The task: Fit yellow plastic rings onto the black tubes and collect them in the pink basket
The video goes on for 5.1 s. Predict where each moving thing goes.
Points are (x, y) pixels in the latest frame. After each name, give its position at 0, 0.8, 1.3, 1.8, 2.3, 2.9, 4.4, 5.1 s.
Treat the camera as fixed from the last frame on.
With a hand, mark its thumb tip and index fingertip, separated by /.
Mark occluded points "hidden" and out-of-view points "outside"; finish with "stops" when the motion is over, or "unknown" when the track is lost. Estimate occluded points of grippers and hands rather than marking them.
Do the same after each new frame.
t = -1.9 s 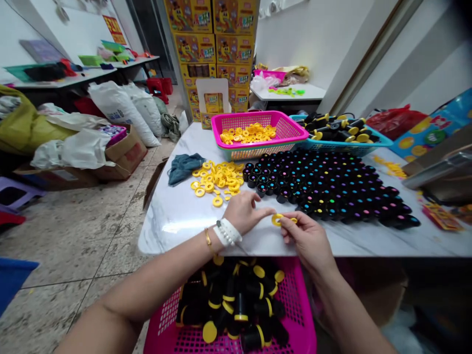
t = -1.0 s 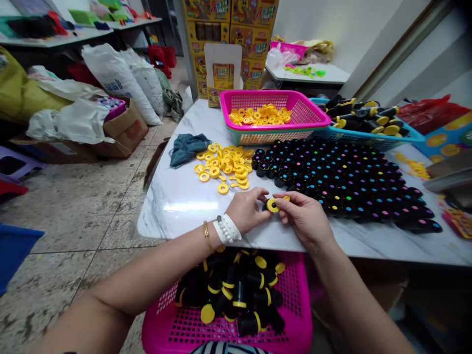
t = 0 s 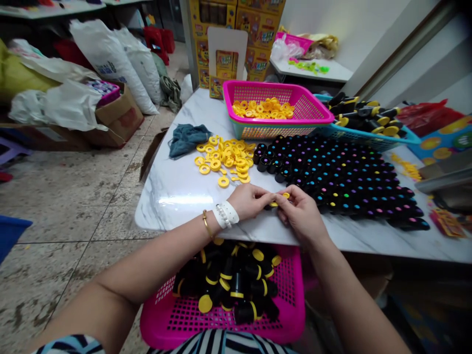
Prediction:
yellow plastic ring: hidden hidden hidden (224, 176) (252, 218) (280, 202) (272, 202) (272, 205)
black tube: hidden hidden hidden hidden hidden (263, 164) (266, 207) (266, 205)
left hand: (278, 197)/(272, 207) (275, 216)/(269, 212) (232, 191)/(229, 192) (229, 192)/(227, 185) (247, 213)/(251, 210) (272, 174)/(263, 167) (273, 201)/(269, 206) (270, 214)/(272, 213)
right hand: (276, 192)/(278, 198) (273, 201)/(269, 200) (279, 219)/(272, 213) (272, 201)/(268, 199) (270, 208)/(266, 202) (285, 205)/(282, 206) (271, 198)/(277, 201) (274, 198)/(281, 202)

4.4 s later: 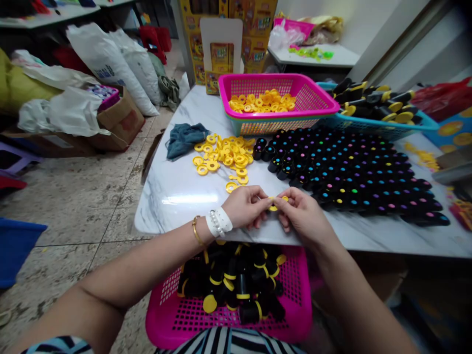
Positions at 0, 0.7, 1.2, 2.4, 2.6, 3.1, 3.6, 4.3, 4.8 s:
yellow plastic ring: (274, 204) (274, 206) (273, 203) (277, 207) (277, 252) hidden hidden hidden hidden
black tube: (267, 208) (267, 206) (266, 208) (268, 212) (275, 250) hidden hidden hidden hidden
yellow plastic ring: (232, 187) (232, 187) (232, 187) (232, 187) (232, 187) (267, 200) (273, 197) (264, 197) (268, 193)
black tube: hidden hidden hidden hidden hidden hidden (257, 159) (257, 198) (260, 199)
left hand: (275, 203)/(271, 207) (272, 216)/(274, 214) (281, 212)/(276, 205) (262, 220)/(267, 206) (234, 203)/(232, 190) (264, 186)/(258, 187) (257, 165)/(252, 160) (263, 207)/(260, 201) (268, 199)/(262, 201)
right hand: (272, 199)/(279, 202) (275, 199)/(283, 202) (276, 200)/(284, 201) (275, 206)/(271, 203) (274, 245)/(268, 243) (269, 203)/(263, 199) (279, 199)/(273, 203) (263, 191)/(265, 192) (266, 192)/(272, 194)

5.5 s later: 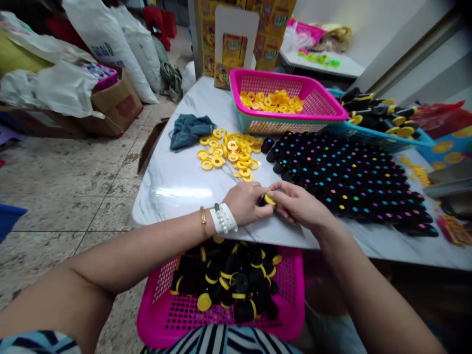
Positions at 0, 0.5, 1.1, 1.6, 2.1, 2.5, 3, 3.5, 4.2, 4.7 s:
yellow plastic ring: (270, 199) (272, 203) (258, 280) hidden hidden hidden hidden hidden hidden hidden
black tube: (262, 200) (263, 204) (257, 273) hidden hidden hidden hidden hidden hidden hidden
black tube: hidden hidden (264, 147) (262, 177) (261, 206) (261, 206) (263, 207) (258, 209) (260, 211) (263, 209)
yellow plastic ring: hidden hidden hidden hidden (216, 166) (267, 239) (279, 223) (268, 208) stops
left hand: (270, 208)/(268, 207) (278, 219)/(264, 205) (264, 157)/(257, 145) (258, 182)/(257, 173) (223, 178)/(222, 170) (259, 250)/(264, 246) (264, 216)/(265, 206) (265, 218)/(265, 211) (274, 211)/(268, 210) (271, 215)/(269, 207)
right hand: (265, 194)/(266, 196) (268, 207)/(259, 199) (262, 268)/(254, 261) (276, 256)/(267, 252) (263, 227)/(257, 228) (272, 241)/(261, 236) (279, 221)/(272, 212) (268, 203)/(266, 202) (269, 201)/(276, 206) (272, 206)/(273, 205)

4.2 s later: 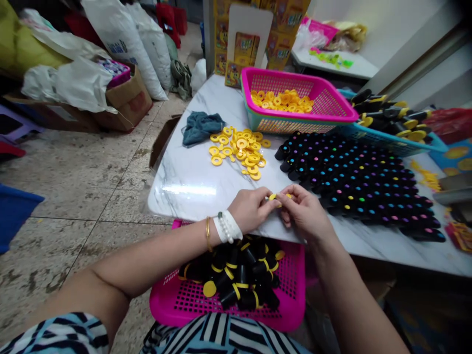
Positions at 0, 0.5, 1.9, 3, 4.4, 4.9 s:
yellow plastic ring: hidden hidden hidden (276, 209) (281, 190) (284, 193)
black tube: hidden hidden hidden (287, 170) (272, 192) (276, 193)
left hand: (281, 202)/(275, 202) (278, 207)/(276, 199) (264, 206)/(260, 188) (296, 178)/(296, 163) (286, 187)/(284, 190) (281, 197)/(279, 197)
right hand: (277, 193)/(283, 198) (280, 197)/(280, 197) (276, 253)/(270, 236) (286, 213)/(288, 208) (283, 183)/(289, 186) (291, 182)/(295, 186)

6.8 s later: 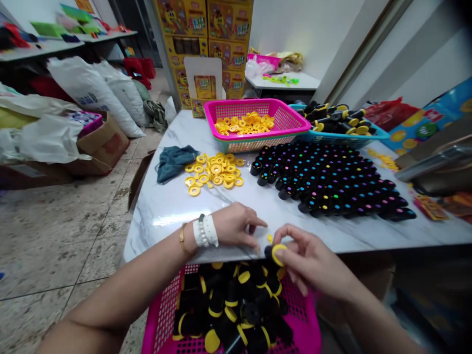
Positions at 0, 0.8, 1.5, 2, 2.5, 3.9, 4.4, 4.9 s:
yellow plastic ring: (279, 255) (295, 307) stops
black tube: (271, 253) (291, 296) stops
yellow plastic ring: (270, 238) (276, 227) (267, 210) (269, 210) (269, 211) (266, 209) (270, 210) (270, 219)
black tube: hidden (262, 179) (259, 211) (261, 212) (264, 212) (261, 212) (262, 211) (264, 221)
left hand: (262, 240)/(265, 224) (272, 184)/(257, 174) (267, 219)/(269, 211) (273, 219)/(269, 210) (274, 223)/(267, 212) (275, 224)/(273, 205) (267, 222)/(268, 218) (269, 227)/(275, 223)
right hand: (271, 249)/(271, 249) (270, 230)/(268, 219) (268, 200)/(270, 203) (268, 204)/(271, 202) (267, 207)/(270, 208) (268, 207)/(277, 208) (284, 206)/(281, 212) (273, 215)/(271, 212)

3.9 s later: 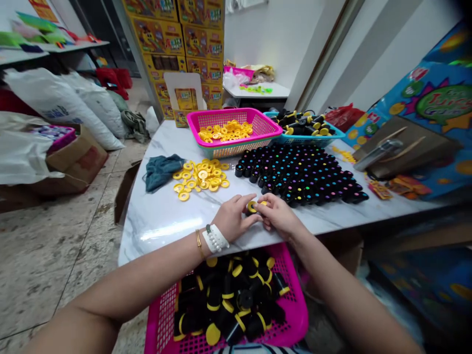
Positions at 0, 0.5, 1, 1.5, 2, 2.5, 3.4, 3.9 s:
yellow plastic ring: (252, 206) (256, 207) (257, 214) (263, 259) hidden hidden hidden hidden
black tube: (248, 209) (249, 209) (251, 217) (257, 255) hidden hidden hidden hidden
yellow plastic ring: hidden hidden hidden hidden hidden (279, 221) (279, 233) (259, 208)
left hand: (261, 219)/(258, 202) (254, 219)/(255, 215) (257, 222)/(261, 219) (244, 244)/(255, 234) (214, 190)/(214, 189) (279, 208)/(268, 206) (257, 214)/(254, 207) (259, 218)/(260, 212)
right hand: (253, 204)/(261, 205) (266, 202)/(265, 207) (258, 211)/(257, 209) (262, 249)/(257, 239) (281, 238)/(273, 238) (282, 221)/(280, 224) (283, 233)/(279, 235) (257, 201)/(262, 205)

